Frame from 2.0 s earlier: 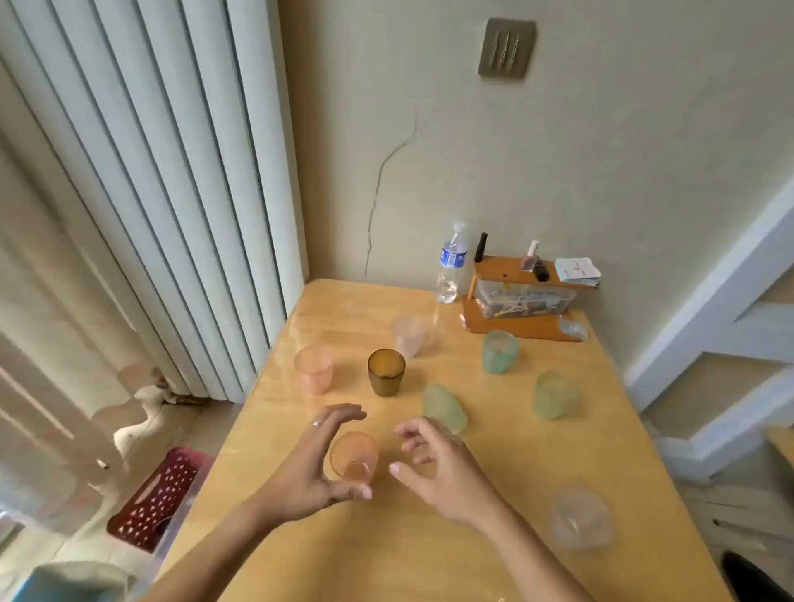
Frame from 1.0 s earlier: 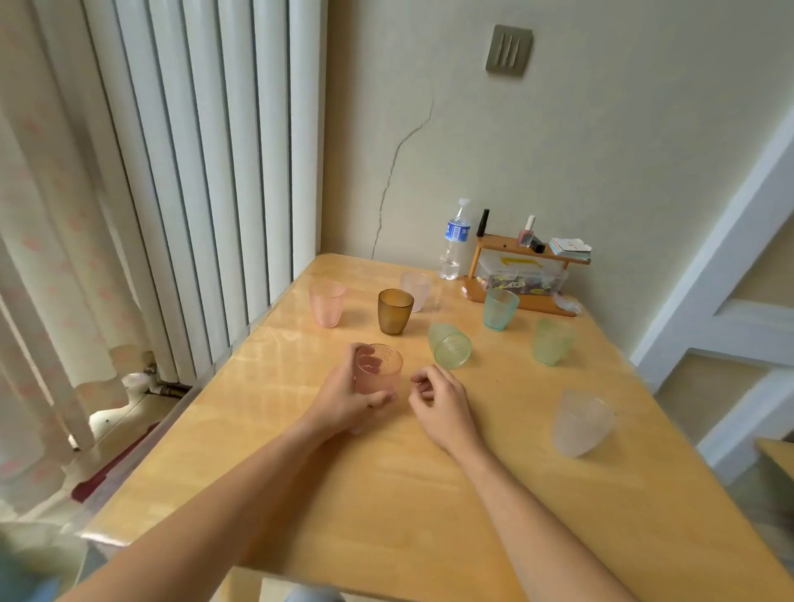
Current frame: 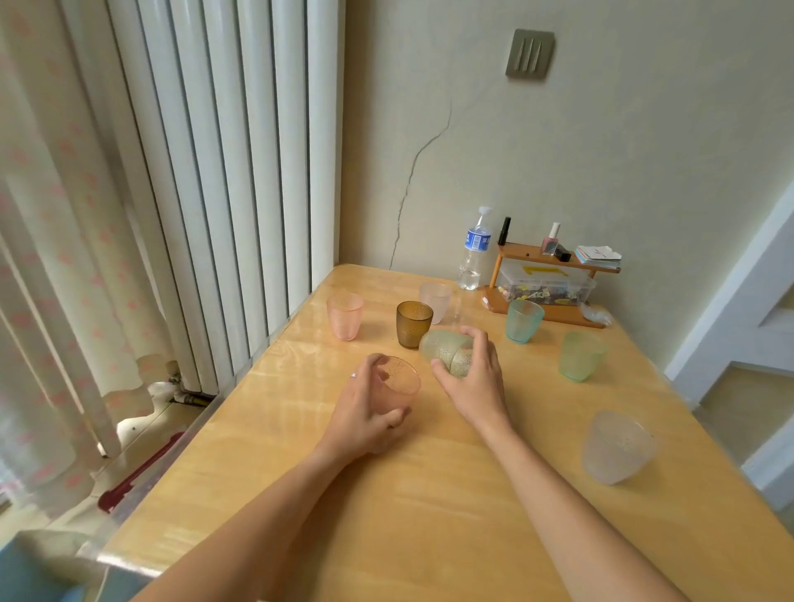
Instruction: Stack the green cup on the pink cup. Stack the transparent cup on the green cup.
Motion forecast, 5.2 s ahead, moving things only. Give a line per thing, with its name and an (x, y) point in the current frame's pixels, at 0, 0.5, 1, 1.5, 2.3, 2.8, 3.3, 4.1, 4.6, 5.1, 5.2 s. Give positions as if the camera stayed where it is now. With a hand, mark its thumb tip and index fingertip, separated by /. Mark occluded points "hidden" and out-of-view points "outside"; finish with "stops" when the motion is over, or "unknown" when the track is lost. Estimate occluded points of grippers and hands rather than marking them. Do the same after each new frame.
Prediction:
pink plastic cup: (393, 387) (400, 399) (400, 407) (409, 405) (421, 414) (422, 419) (420, 421) (417, 394) (419, 386) stops
green plastic cup: (447, 350) (420, 378) (406, 377) (415, 378) (425, 377) (426, 380) (417, 395) (421, 372) stops
transparent plastic cup: (617, 448) (617, 448) (617, 448) (617, 448) (609, 426) (513, 364) (424, 364) (426, 345) stops
pink plastic cup: (345, 317) (345, 317) (345, 317) (345, 317) (345, 317) (345, 317) (345, 317) (345, 317) (348, 312) (358, 302) (361, 296)
left hand: (408, 412)/(388, 363) (415, 422)/(402, 363) (414, 414)/(410, 381) (421, 416)/(403, 381) (448, 428)/(408, 382) (448, 415)/(415, 369) (440, 414)/(416, 373) (370, 385)/(384, 360) (369, 329)/(324, 292) (371, 310)/(341, 288) (379, 300)/(348, 278)
right hand: (436, 363)/(461, 333) (404, 389)/(412, 337) (380, 394)/(397, 353) (389, 399)/(408, 337) (581, 442)/(600, 417) (483, 368)/(512, 333) (397, 372)/(408, 329) (392, 388)/(419, 353) stops

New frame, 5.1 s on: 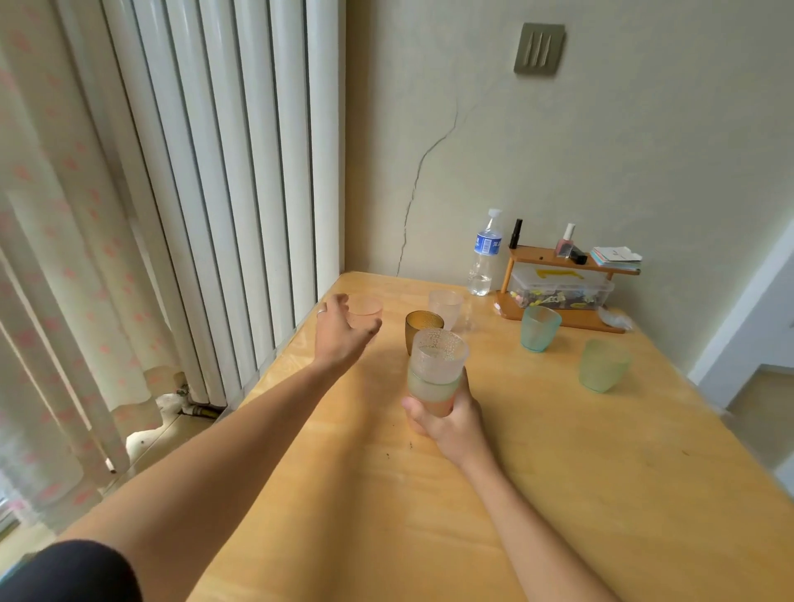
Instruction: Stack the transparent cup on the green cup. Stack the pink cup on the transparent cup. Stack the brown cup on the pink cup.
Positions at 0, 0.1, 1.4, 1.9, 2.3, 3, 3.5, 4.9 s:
pink plastic cup: (432, 406) (433, 405) (425, 420) (410, 414) (369, 386) stops
green plastic cup: (434, 384) (434, 382) (426, 394) (412, 392) (369, 362) (368, 362) (371, 367) (373, 359)
transparent plastic cup: (438, 356) (440, 357) (435, 376) (415, 367) (364, 335) (363, 333) (364, 340) (372, 335)
pink plastic cup: (363, 314) (366, 308) (435, 336) (419, 330) (369, 307) (370, 308) (372, 309) (375, 320)
brown plastic cup: (422, 328) (422, 328) (422, 328) (422, 328) (422, 328) (423, 330) (416, 255) (374, 288)
left hand: (377, 322)/(345, 300) (385, 313)/(353, 289) (456, 359)/(428, 321) (437, 381)/(415, 325) (391, 347)/(366, 300) (389, 352)/(367, 306) (395, 353)/(365, 304) (401, 296)/(363, 258)
right hand: (404, 403)/(429, 373) (403, 403)/(429, 371) (402, 379)/(435, 344) (406, 413)/(438, 364) (421, 355)/(446, 341) (406, 341)/(437, 332) (396, 269)/(432, 232) (421, 313)/(434, 306)

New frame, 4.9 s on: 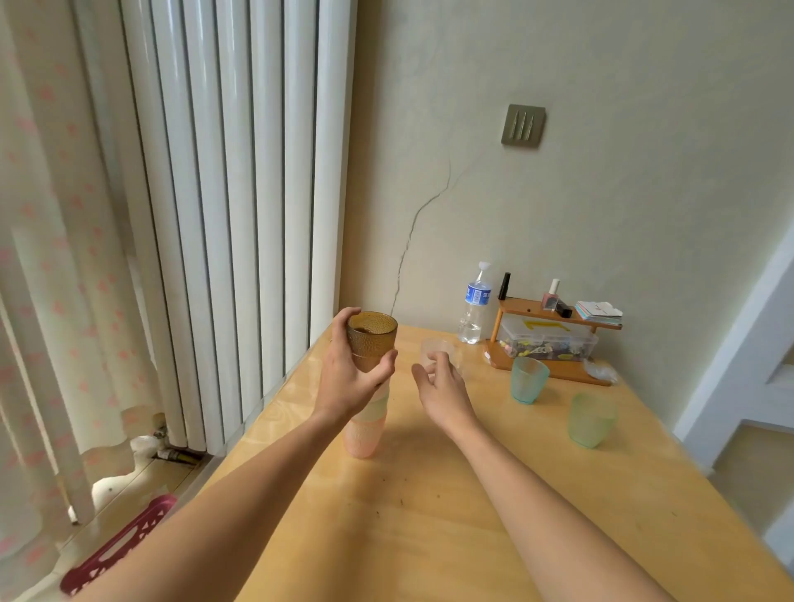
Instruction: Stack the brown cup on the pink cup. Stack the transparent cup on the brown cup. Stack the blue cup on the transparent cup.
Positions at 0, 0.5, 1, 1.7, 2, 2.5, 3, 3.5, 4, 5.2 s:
pink plastic cup: (362, 441) (368, 431) (370, 432) (365, 440) (363, 443) (360, 444) (361, 443) (404, 451) (422, 449) (424, 445)
green plastic cup: (367, 412) (373, 405) (377, 411) (374, 412) (371, 413) (364, 413) (365, 415) (410, 425) (429, 424) (429, 420)
transparent plastic cup: (370, 392) (378, 385) (385, 393) (381, 393) (377, 394) (369, 393) (369, 396) (413, 406) (434, 403) (434, 400)
pink plastic cup: (371, 374) (381, 364) (391, 370) (386, 374) (380, 376) (371, 375) (370, 376) (416, 382) (434, 380) (435, 377)
brown plastic cup: (371, 340) (385, 328) (400, 332) (391, 341) (383, 347) (368, 349) (369, 350) (417, 355) (435, 354) (436, 349)
transparent plastic cup: (437, 356) (434, 355) (430, 366) (426, 281) (393, 303) (373, 315) (371, 316) (419, 321) (436, 319) (439, 315)
blue plastic cup: (528, 379) (528, 379) (528, 379) (528, 379) (528, 379) (528, 379) (528, 379) (528, 379) (528, 379) (483, 311)
left hand: (397, 350)/(361, 311) (404, 335)/(376, 303) (420, 343)/(394, 307) (412, 357)/(380, 309) (410, 355)/(375, 309) (395, 355)/(369, 314) (395, 353)/(365, 320) (442, 362)/(414, 330) (457, 355)/(431, 326) (457, 352)/(437, 325)
right hand: (415, 365)/(427, 357) (431, 365)/(432, 345) (429, 364)/(427, 370) (414, 278)/(447, 254) (379, 302)/(411, 271) (357, 330)/(388, 290) (354, 448)/(368, 401) (390, 442)/(412, 399) (427, 442)/(435, 396) (473, 308)/(490, 288)

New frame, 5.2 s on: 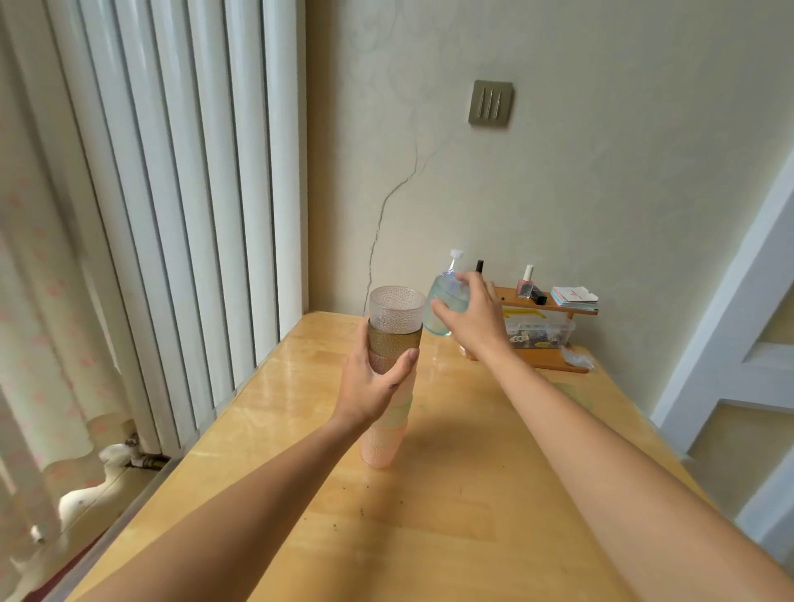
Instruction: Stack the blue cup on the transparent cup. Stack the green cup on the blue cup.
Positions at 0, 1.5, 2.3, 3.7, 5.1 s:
green plastic cup: (387, 423) (379, 425) (395, 408) (376, 426) (376, 424)
transparent plastic cup: (392, 402) (384, 403) (403, 386) (378, 404) (379, 403)
pink plastic cup: (393, 377) (389, 381) (411, 364) (383, 386) (382, 386)
brown plastic cup: (393, 348) (394, 363) (416, 344) (386, 368) (385, 371)
transparent plastic cup: (396, 310) (393, 342) (420, 325) (388, 330) (385, 333)
blue plastic cup: (445, 304) (390, 308) (434, 294) (385, 301) (385, 306)
green plastic cup: (574, 396) hidden (561, 409) (390, 250) (389, 267)
left hand: (415, 349)/(395, 321) (416, 319)/(389, 286) (441, 313)/(418, 285) (421, 344)/(386, 298) (409, 347)/(383, 312)
right hand: (436, 301)/(455, 279) (384, 285)/(402, 257) (531, 399)/(563, 380) (370, 259)/(395, 224) (359, 312)/(413, 244)

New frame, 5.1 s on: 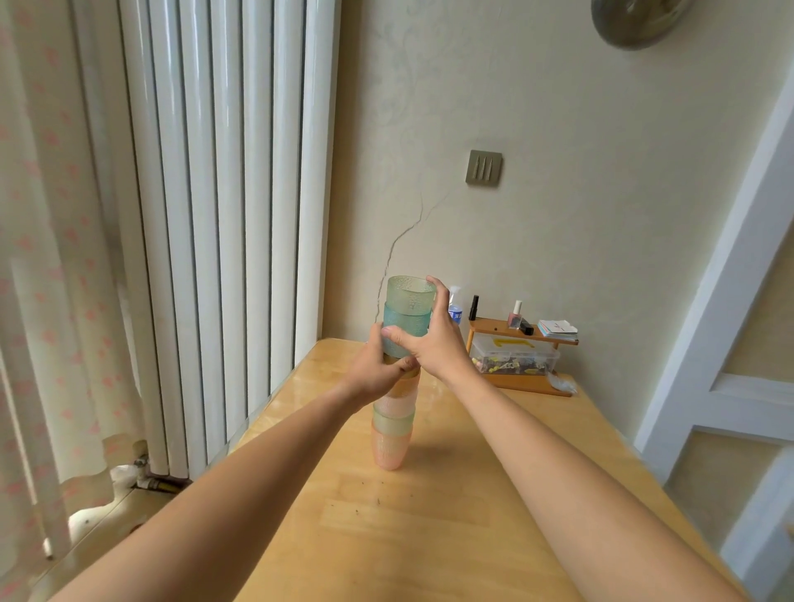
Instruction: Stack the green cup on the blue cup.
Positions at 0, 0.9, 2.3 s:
pink plastic cup: (391, 452) (390, 449) (397, 427)
green plastic cup: (393, 423) (392, 423) (400, 406)
transparent plastic cup: (396, 406) (395, 406) (401, 388)
pink plastic cup: (398, 392) (397, 386) (403, 370)
brown plastic cup: (401, 380) (400, 365) (405, 350)
transparent plastic cup: (402, 349) (402, 341) (408, 329)
blue plastic cup: (407, 325) (406, 319) (412, 309)
left hand: (421, 360)/(399, 333) (416, 392)/(400, 351) (421, 399)/(397, 356)
right hand: (383, 331)/(425, 280) (382, 458)/(407, 415) (383, 434)/(408, 405)

